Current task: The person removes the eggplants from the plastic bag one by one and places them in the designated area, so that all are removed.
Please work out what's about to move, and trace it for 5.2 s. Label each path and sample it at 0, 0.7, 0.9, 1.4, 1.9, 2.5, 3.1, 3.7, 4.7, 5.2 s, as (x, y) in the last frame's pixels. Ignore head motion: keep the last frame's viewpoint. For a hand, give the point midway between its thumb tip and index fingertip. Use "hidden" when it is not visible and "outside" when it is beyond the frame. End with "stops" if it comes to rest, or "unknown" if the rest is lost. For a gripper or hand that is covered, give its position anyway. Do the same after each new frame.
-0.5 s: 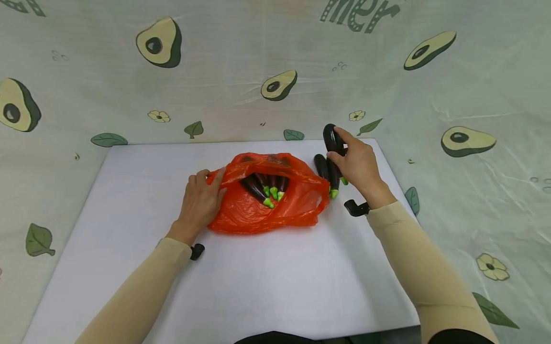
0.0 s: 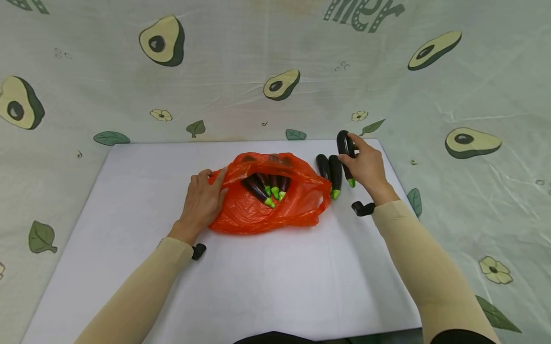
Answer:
dark purple eggplant: (347, 156) (351, 171) (350, 175) stops
dark purple eggplant: (257, 190) (257, 190) (257, 190) (257, 190) (257, 190) (257, 190) (257, 190) (246, 185) (246, 191) (247, 193)
right hand: (349, 143) (356, 157) (354, 161) (352, 163) (356, 160) (317, 150) (252, 189) (246, 184) (247, 189) (245, 189)

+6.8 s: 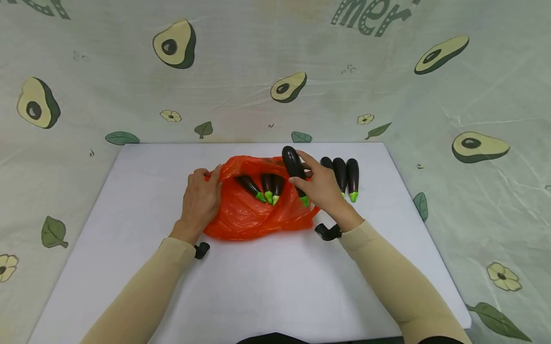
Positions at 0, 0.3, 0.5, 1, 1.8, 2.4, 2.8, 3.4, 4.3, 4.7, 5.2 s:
dark purple eggplant: (295, 172) (334, 164) (355, 165) (372, 172) (365, 179) (360, 178) stops
dark purple eggplant: (251, 187) (251, 187) (251, 187) (251, 187) (251, 187) (251, 187) (251, 187) (251, 187) (251, 187) (236, 185) (237, 192)
right hand: (294, 165) (337, 154) (360, 154) (378, 161) (370, 169) (366, 168) (366, 168) (335, 154) (243, 185) (246, 186) (250, 195)

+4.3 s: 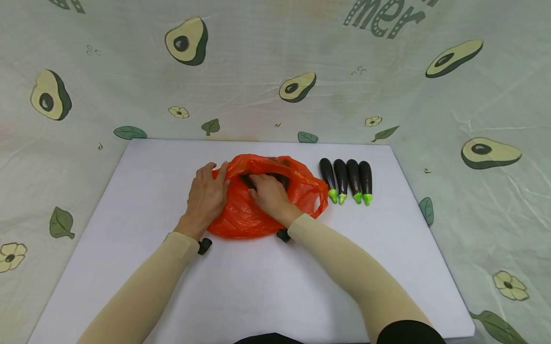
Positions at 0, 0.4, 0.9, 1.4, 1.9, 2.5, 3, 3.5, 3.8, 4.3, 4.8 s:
dark purple eggplant: (248, 181) (249, 182) (250, 189) (247, 186) (249, 186) (256, 192) (262, 188) (285, 176) (297, 172) (305, 172) (312, 171)
right hand: (248, 184) (251, 185) (255, 194) (247, 187) (248, 185) (251, 184) (258, 180) (283, 167) (297, 163) (306, 162) (312, 160)

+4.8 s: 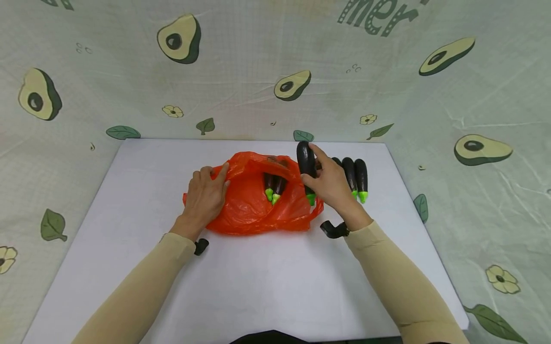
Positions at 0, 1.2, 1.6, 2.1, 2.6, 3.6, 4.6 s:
dark purple eggplant: (307, 169) (350, 163) (364, 163) (378, 169) (374, 176) stops
right hand: (308, 158) (354, 153) (370, 152) (384, 157) (381, 165) (382, 167) (266, 179)

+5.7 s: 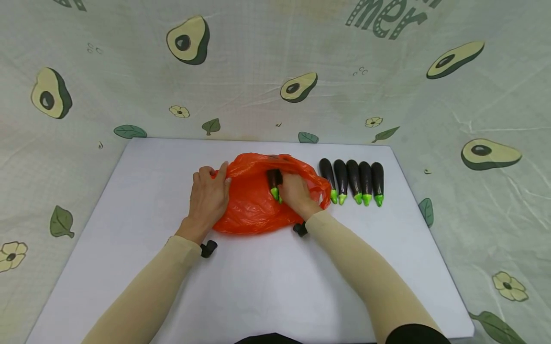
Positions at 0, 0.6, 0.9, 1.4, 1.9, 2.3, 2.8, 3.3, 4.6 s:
dark purple eggplant: (280, 178) (281, 180) (277, 179) (260, 192) (258, 192) (260, 191) (276, 183) (323, 164) (353, 204)
right hand: (280, 177) (282, 183) (280, 180) (266, 196) (257, 191) (258, 190) (274, 178) (326, 155) (358, 196)

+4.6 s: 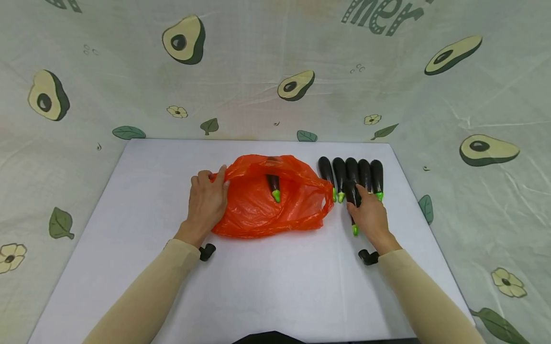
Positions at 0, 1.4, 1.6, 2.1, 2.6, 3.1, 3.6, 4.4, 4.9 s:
dark purple eggplant: (274, 185) (274, 185) (274, 185) (274, 185) (268, 177) (270, 178) (260, 185) (255, 189) (258, 195)
right hand: (358, 194) (341, 180) (319, 177) (273, 184) (267, 175) (271, 178) (267, 188) (253, 188) (255, 187)

